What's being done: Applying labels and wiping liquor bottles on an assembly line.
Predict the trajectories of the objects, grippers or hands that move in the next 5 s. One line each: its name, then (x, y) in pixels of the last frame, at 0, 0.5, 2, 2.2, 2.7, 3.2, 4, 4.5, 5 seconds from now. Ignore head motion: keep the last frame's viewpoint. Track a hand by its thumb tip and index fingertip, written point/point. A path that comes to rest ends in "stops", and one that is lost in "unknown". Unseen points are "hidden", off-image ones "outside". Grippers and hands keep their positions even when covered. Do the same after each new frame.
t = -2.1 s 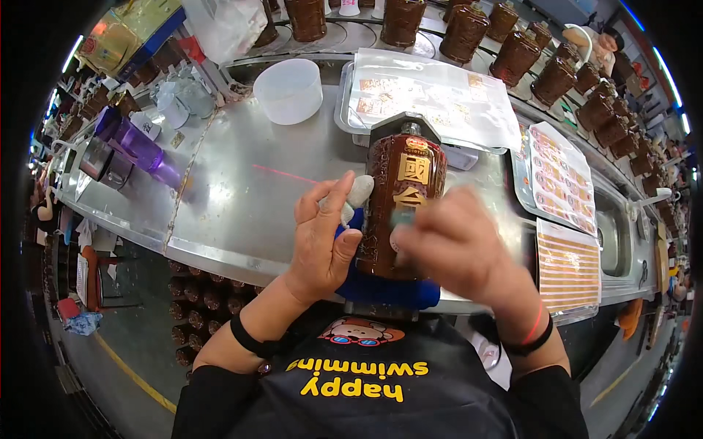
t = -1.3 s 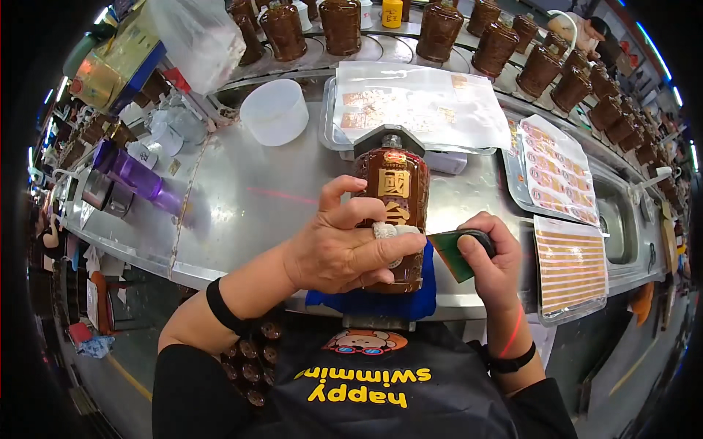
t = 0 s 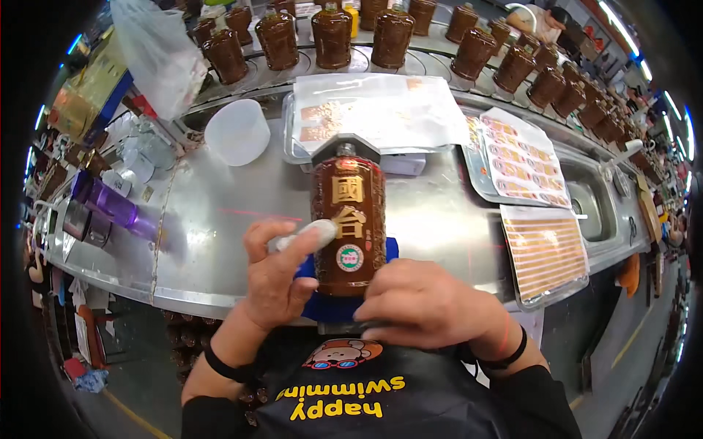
green squeegee card: (371, 325) hidden hidden hidden hidden (402, 276) stops
gold strip label: hidden hidden (412, 266) (371, 285) (352, 274) (345, 274) (350, 276) stops
left hand: (316, 278)/(314, 232) (324, 193)/(321, 147) (402, 295)/(405, 218) (367, 298)/(355, 289) (322, 274)/(318, 278) (316, 273)/(310, 281) (326, 273)/(312, 282) stops
right hand: (372, 324)/(365, 310) (503, 249)/(492, 238) (439, 270)/(443, 265) (386, 292)/(392, 281) (377, 280)/(388, 274) stops

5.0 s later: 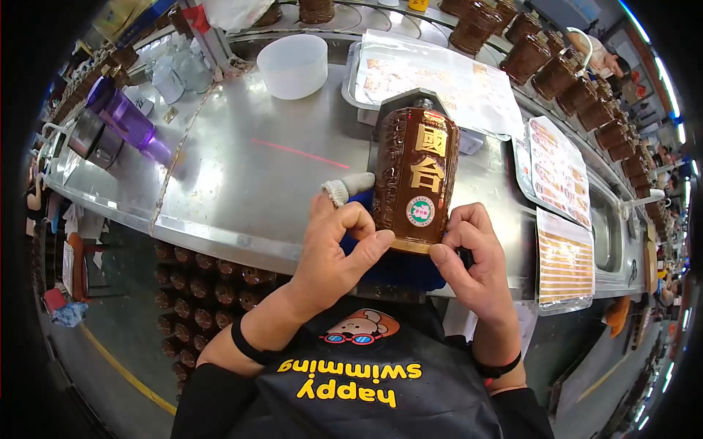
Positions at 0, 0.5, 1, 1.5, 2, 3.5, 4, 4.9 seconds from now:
brown liquor bottle with gold characters: (416, 177) (416, 177) (416, 177) (416, 177) (416, 177) (402, 172) stops
green squeegee card: (465, 257) (465, 252) (461, 251) (459, 248) (452, 243) (475, 250) (476, 249) (483, 252)
gold strip label: (412, 247) (407, 242) (401, 240) (395, 236) (387, 233) (423, 246) stops
left hand: (388, 238)/(365, 242) (374, 237)/(361, 241) (364, 234)/(358, 235) (331, 228)/(330, 214) (341, 261)/(342, 238) (380, 269)/(386, 277) (380, 260)/(388, 272) (379, 268)/(393, 271)
right hand: (433, 254)/(446, 251) (432, 249)/(448, 251) (430, 248)/(447, 251) (428, 246)/(446, 249) (422, 242)/(442, 244) (449, 255)/(458, 255) (451, 254)/(462, 257) (460, 256)/(469, 260)

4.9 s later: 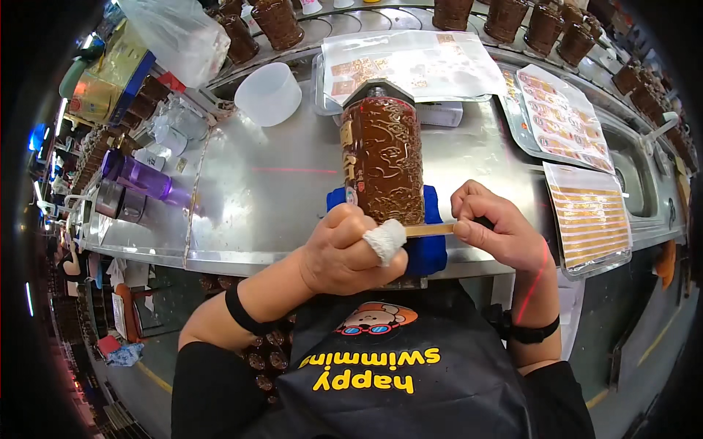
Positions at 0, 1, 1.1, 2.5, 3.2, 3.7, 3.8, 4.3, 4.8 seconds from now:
green squeegee card: (482, 223) (480, 223) (480, 223) (468, 224) (463, 228) (457, 228) (458, 228) hidden hidden
gold strip label: (423, 230) (416, 232) (416, 231) (416, 232) (412, 234) (408, 235) (411, 236) (406, 236) (406, 235)
left hand: (382, 260)/(392, 260) (373, 260)/(382, 260) (372, 260)/(382, 260) (380, 260)/(389, 260) (378, 257)/(386, 261) (378, 260)/(382, 262) (380, 260)/(387, 262) (379, 256)/(382, 260) (387, 229)/(373, 209)
right hand: (455, 232)/(471, 235) (453, 230)/(466, 238) (453, 229)/(466, 238) (440, 233)/(446, 239) (434, 237)/(442, 243) (429, 237)/(438, 242) (428, 237)/(438, 241) (419, 246)/(434, 231) (420, 244)/(439, 232)

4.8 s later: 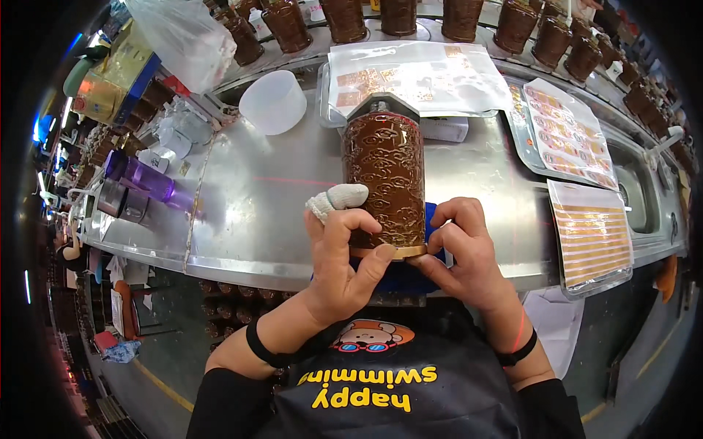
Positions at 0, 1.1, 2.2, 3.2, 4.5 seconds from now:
gold strip label: (405, 252) (412, 249) (403, 249) (397, 248) (388, 248)
left hand: (387, 246)/(373, 225) (378, 273)/(391, 272) (388, 239)/(368, 202) (368, 241)/(347, 200) (381, 253)/(356, 201)
right hand: (419, 261)/(439, 250) (418, 259)/(439, 251) (417, 258)/(440, 251) (419, 257)/(442, 253) (492, 248)/(500, 199)

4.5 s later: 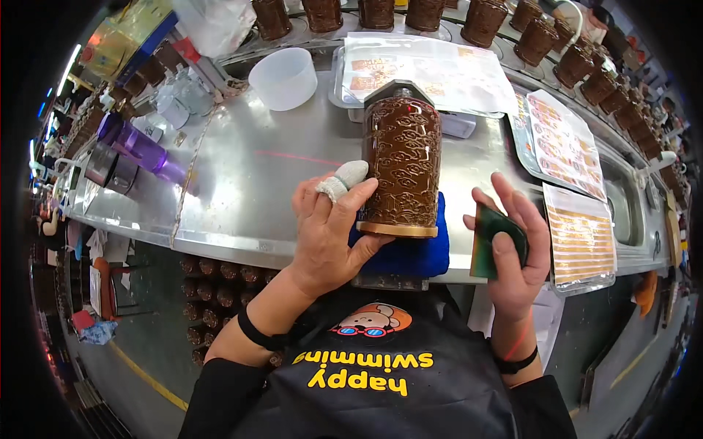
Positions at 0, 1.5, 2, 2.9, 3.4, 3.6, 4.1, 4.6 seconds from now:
green squeegee card: (497, 241) (468, 249) (457, 247) (463, 241) (462, 240) (461, 239) (476, 238) (486, 239)
gold strip label: (398, 229) (415, 232) (401, 232) (408, 232) (410, 231) stops
left hand: (389, 235)/(371, 180) (389, 245)/(403, 222) (383, 228)/(373, 191) (389, 221)/(370, 181) (397, 224)/(372, 181) (397, 224)/(370, 182) (385, 243)/(377, 219) (397, 250)/(397, 212)
right hand: (499, 236)/(510, 191) (465, 250)/(454, 234) (422, 242)/(433, 237) (432, 234)/(439, 235) (431, 234)/(439, 234) (431, 235)/(439, 234) (449, 236)/(454, 231) (481, 233)/(484, 199)

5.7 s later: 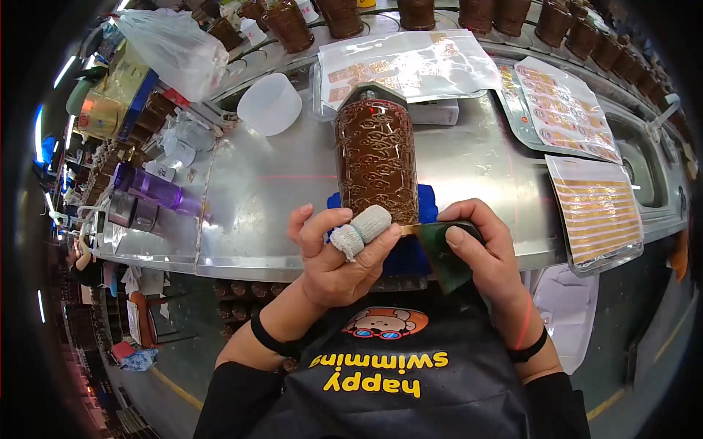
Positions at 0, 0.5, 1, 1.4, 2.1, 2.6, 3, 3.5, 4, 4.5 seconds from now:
green squeegee card: (448, 254) (450, 249) (454, 234) (454, 237) (427, 239) (431, 234) (433, 234) (432, 235) (437, 235) (442, 235)
gold strip label: (408, 229) (408, 230) (408, 230) (408, 230) (381, 232) (374, 231) (385, 229) stops
left hand: (378, 248)/(392, 232) (378, 251)/(400, 253) (372, 252)/(385, 249) (384, 256)/(397, 257) (389, 225)/(373, 174) (380, 225)/(350, 171) (383, 221)/(356, 168) (381, 229)/(355, 177) (385, 230)/(351, 172) (377, 227)/(349, 174)
right hand: (449, 233)/(441, 219) (454, 228)/(446, 213) (452, 218)/(446, 204) (447, 217)/(450, 210) (414, 214)/(426, 211) (416, 213)/(427, 212) stops

